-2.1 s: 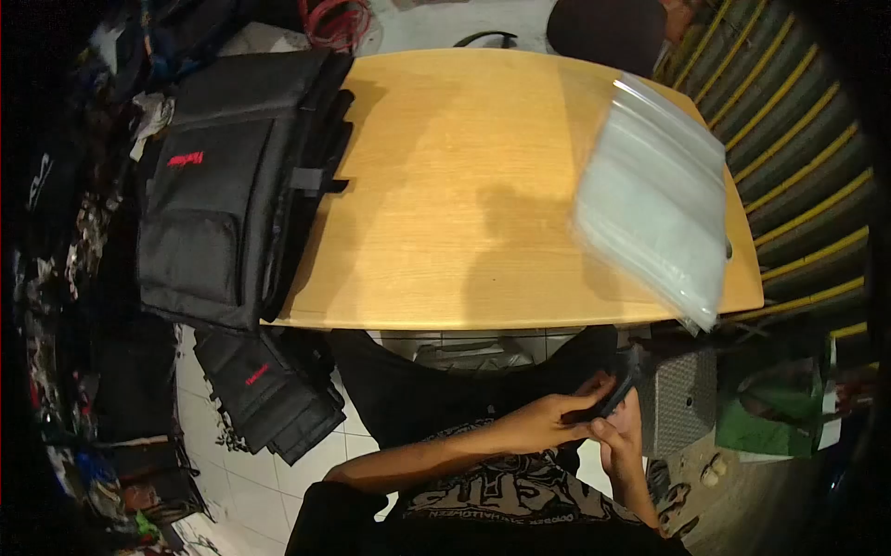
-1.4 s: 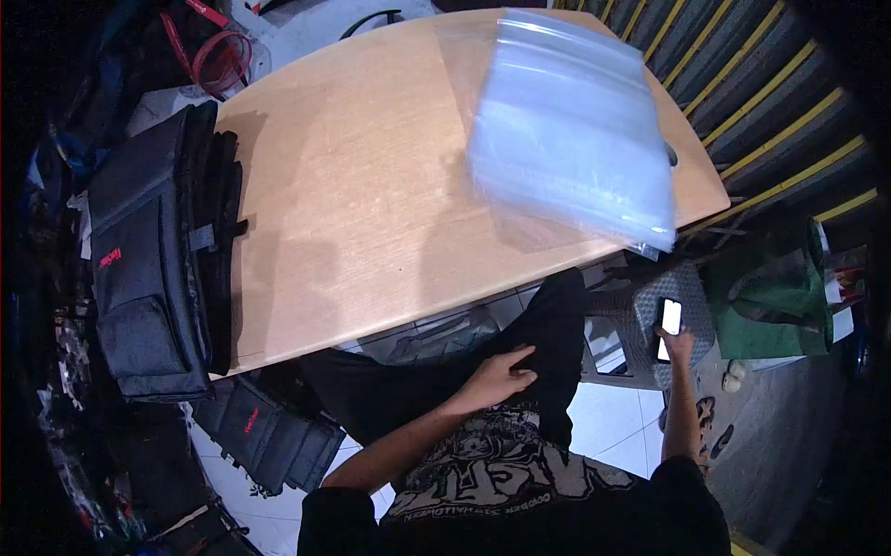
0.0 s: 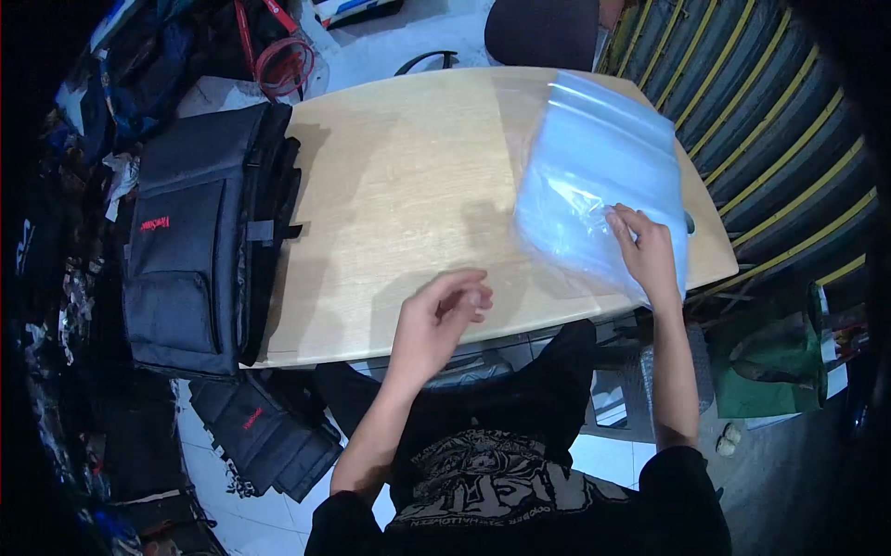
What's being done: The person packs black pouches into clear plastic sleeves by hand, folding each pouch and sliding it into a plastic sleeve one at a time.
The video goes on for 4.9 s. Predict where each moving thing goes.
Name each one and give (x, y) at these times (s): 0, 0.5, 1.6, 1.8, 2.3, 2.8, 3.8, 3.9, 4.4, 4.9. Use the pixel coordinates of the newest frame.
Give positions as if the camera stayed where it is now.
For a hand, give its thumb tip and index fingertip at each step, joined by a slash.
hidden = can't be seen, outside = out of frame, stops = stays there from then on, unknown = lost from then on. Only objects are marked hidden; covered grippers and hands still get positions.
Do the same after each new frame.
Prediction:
clear plastic sleeve: (599, 197) (508, 292) (417, 298) (395, 332) (407, 334) (377, 327) (297, 389) (297, 396) (363, 439) (357, 422)
left hand: (474, 295)/(482, 277) (424, 272)/(428, 255) (337, 362)/(330, 345) (349, 327)/(372, 318) (317, 335)/(332, 346) (249, 320)/(269, 292) (170, 394)/(181, 386) (171, 392)/(185, 384) (307, 474)/(268, 385) (229, 419)/(226, 402)
right hand: (613, 217)/(611, 214) (503, 410)/(492, 389) (392, 263)/(425, 249) (365, 350)/(385, 330) (407, 241)/(395, 240) (429, 348)/(406, 304) (311, 461)/(241, 423) (332, 487)/(286, 455) (356, 437)/(320, 411) (440, 398)/(405, 404)

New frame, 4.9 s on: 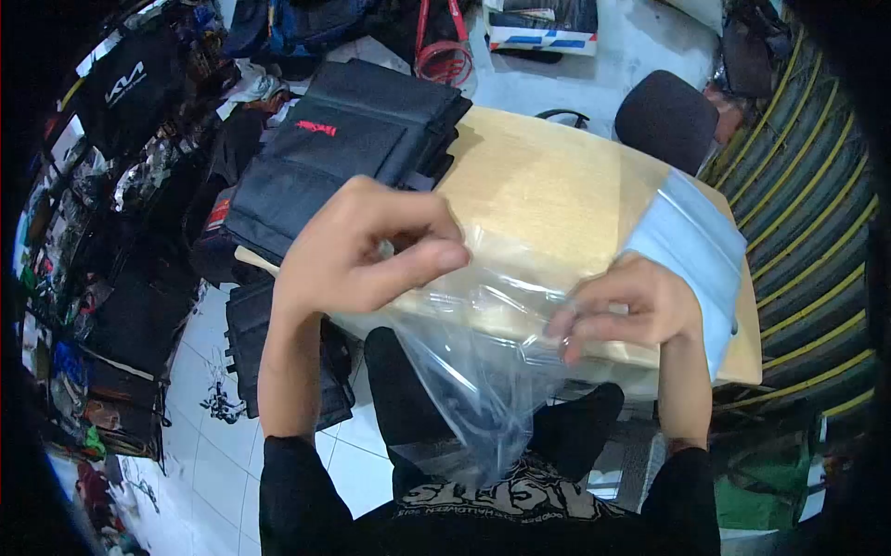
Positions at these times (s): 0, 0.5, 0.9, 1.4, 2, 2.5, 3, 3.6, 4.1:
clear plastic sleeve: (466, 354) (335, 364) (259, 343) (327, 362) (352, 389) (385, 398) (386, 377) (438, 359) (507, 241)
black ViewSonic pouch: (341, 156) (341, 156) (330, 174) (336, 171) (416, 234) (495, 276) (529, 269) (565, 314) (724, 202)
left hand: (460, 260)/(432, 259) (227, 302)/(230, 296) (201, 261)/(201, 257) (258, 246)/(245, 255) (312, 292)/(306, 287) (366, 340)/(357, 285) (429, 269)/(408, 210) (483, 235)/(497, 213) (611, 62)/(587, 55)
right hand: (582, 330)/(555, 327) (400, 305)/(361, 271) (371, 101)/(392, 73) (385, 84)/(388, 65) (521, 204)/(499, 174) (607, 248)/(585, 208) (658, 283)/(645, 239) (704, 308)/(696, 285) (804, 306)/(796, 289)

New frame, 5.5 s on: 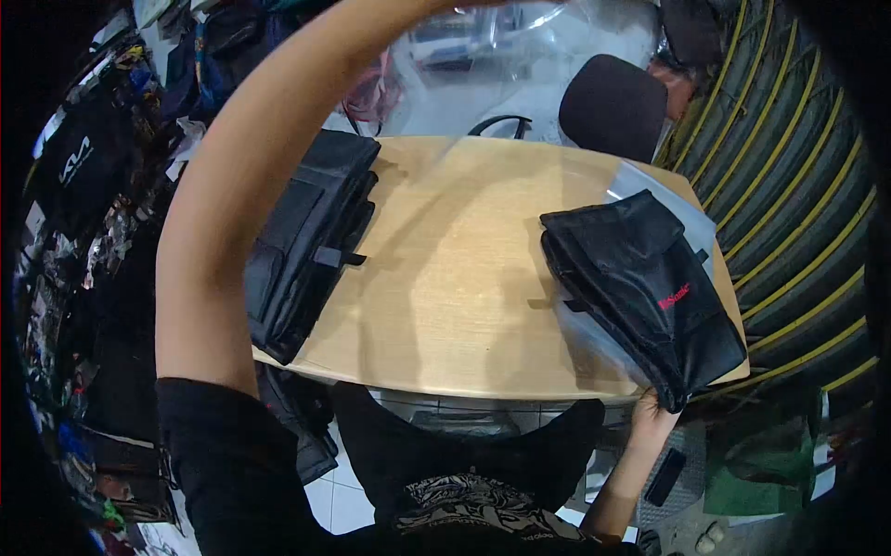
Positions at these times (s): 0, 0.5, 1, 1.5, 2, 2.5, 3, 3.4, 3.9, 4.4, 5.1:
clear plastic sleeve: (466, 69) (492, 216) (485, 241) (470, 231) (461, 238) (442, 236) (430, 227) (448, 205) (468, 198) (463, 203) (456, 211)
black ViewSonic pouch: (645, 292) (638, 320) (629, 326) (620, 325) (633, 317) (611, 328) (553, 341) (558, 337) (546, 344) (536, 350) (516, 346)
left hand: outside (455, 226)/(465, 217) (454, 226)/(457, 183) (431, 214)/(420, 176) (440, 236)/(443, 186) (446, 255)/(453, 197) (456, 247)/(448, 238) (486, 220)/(484, 207) (523, 201)/(520, 197) (532, 221)/(531, 215) (425, 251)/(420, 239)
right hand: (680, 379)/(676, 361) (690, 391)/(686, 383) (686, 250)/(703, 245) (636, 251)/(647, 257) (684, 250)/(684, 220) (704, 274)/(703, 241) (595, 278)/(600, 241) (585, 274)/(591, 222) (562, 275)/(552, 221) (539, 263)/(547, 240) (543, 248)/(564, 251)

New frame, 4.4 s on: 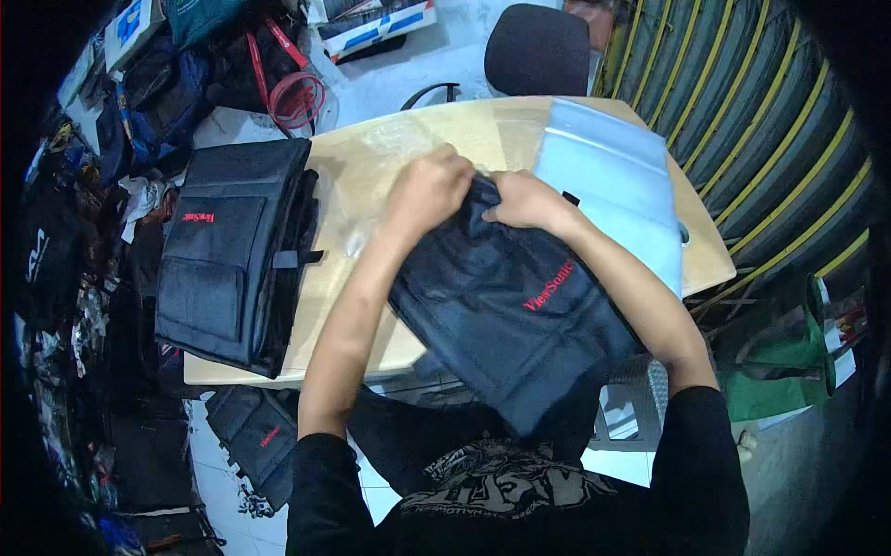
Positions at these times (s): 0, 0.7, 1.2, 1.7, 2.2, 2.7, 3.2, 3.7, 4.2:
clear plastic sleeve: (397, 174) (394, 184) (401, 187) (403, 208) (405, 200) (405, 203) (407, 214) (389, 209) (384, 205)
black ViewSonic pouch: (508, 299) (487, 300) (473, 306) (475, 308) (476, 304) (467, 305) (469, 310) (470, 286) (469, 275)
left hand: (468, 173)/(466, 167) (373, 231)/(365, 220) (353, 261)/(346, 252) (372, 297)/(372, 299) (365, 299)/(365, 304) (374, 307)/(364, 302) (385, 296)/(383, 298) (347, 305)/(360, 292) (358, 304)/(365, 275)
right hand: (489, 213)/(492, 189) (489, 198)/(513, 196) (487, 185)/(488, 205) (482, 189)/(508, 184) (500, 215)/(504, 194) (552, 232)/(564, 213) (532, 380)/(522, 365) (534, 340)/(526, 330) (536, 338)/(527, 323)

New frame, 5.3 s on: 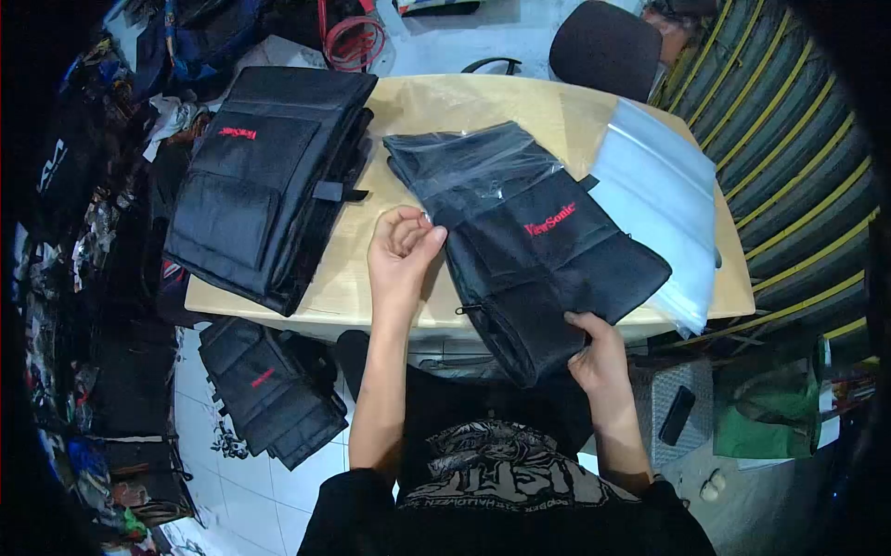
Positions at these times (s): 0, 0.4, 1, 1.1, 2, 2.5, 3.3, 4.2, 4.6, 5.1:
clear plastic sleeve: (459, 153) (462, 154) (466, 140) (467, 139) (471, 144) (464, 143) (465, 136) (490, 133) (511, 161) (517, 158)
black ViewSonic pouch: (523, 246) (528, 242) (534, 235) (536, 228) (532, 217) (530, 213) (537, 240) (602, 229) (576, 191) (555, 159)
left hand: (443, 234)/(421, 213) (427, 229)/(427, 215) (457, 202)/(450, 190) (442, 197)/(440, 186) (431, 224)/(439, 203) (432, 232)/(429, 222) (557, 176)/(562, 141) (584, 147)/(580, 147) (603, 188)/(602, 183) (609, 214)/(617, 204)
right hand: (574, 314)/(571, 304) (579, 308)/(575, 296) (585, 302)/(573, 290) (592, 300)/(577, 288) (596, 292)/(586, 284) (593, 289)/(578, 277) (537, 302)/(539, 290) (597, 267)/(600, 224) (583, 229)/(574, 227) (555, 212)/(542, 204)

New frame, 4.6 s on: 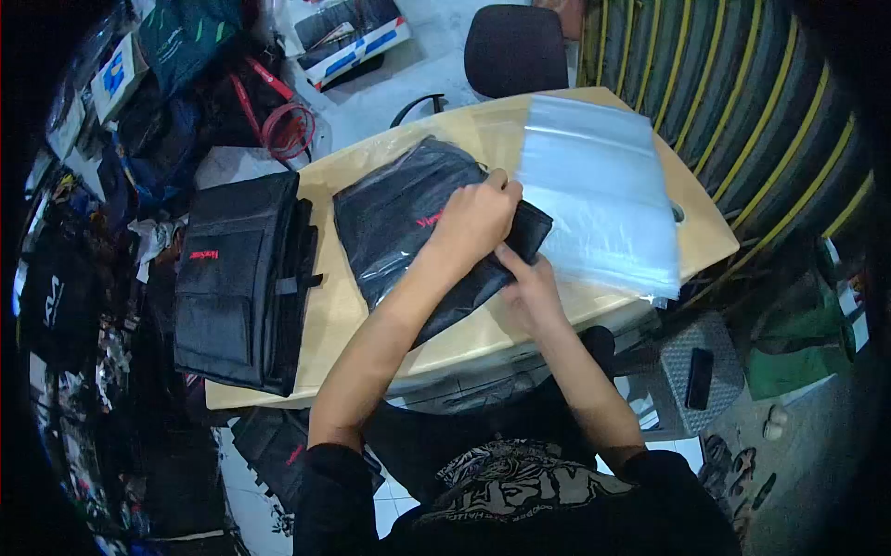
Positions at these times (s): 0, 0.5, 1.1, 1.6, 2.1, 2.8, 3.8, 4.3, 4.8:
clear plastic sleeve: (411, 215) (412, 213) (439, 206) (438, 206) (446, 213) (456, 212) (450, 227) (443, 235) (394, 203)
black ViewSonic pouch: (432, 236) (399, 219) (424, 190) (424, 200) (424, 200) (424, 200) (427, 217) (409, 225) (362, 208)
left hand: (505, 204)/(503, 199) (515, 227)/(518, 215) (540, 257)/(548, 241) (502, 263)/(508, 243) (497, 276)/(504, 256) (425, 302)/(435, 277) (369, 271)/(366, 276) (389, 286)/(385, 267) (345, 193)/(344, 162)
right hand: (499, 250)/(496, 249) (469, 243)/(460, 239) (459, 207)/(447, 224) (489, 231)/(483, 231) (555, 234)/(587, 215) (579, 254)/(590, 268) (561, 226)/(566, 222) (541, 244)/(541, 249) (503, 249)/(493, 248)

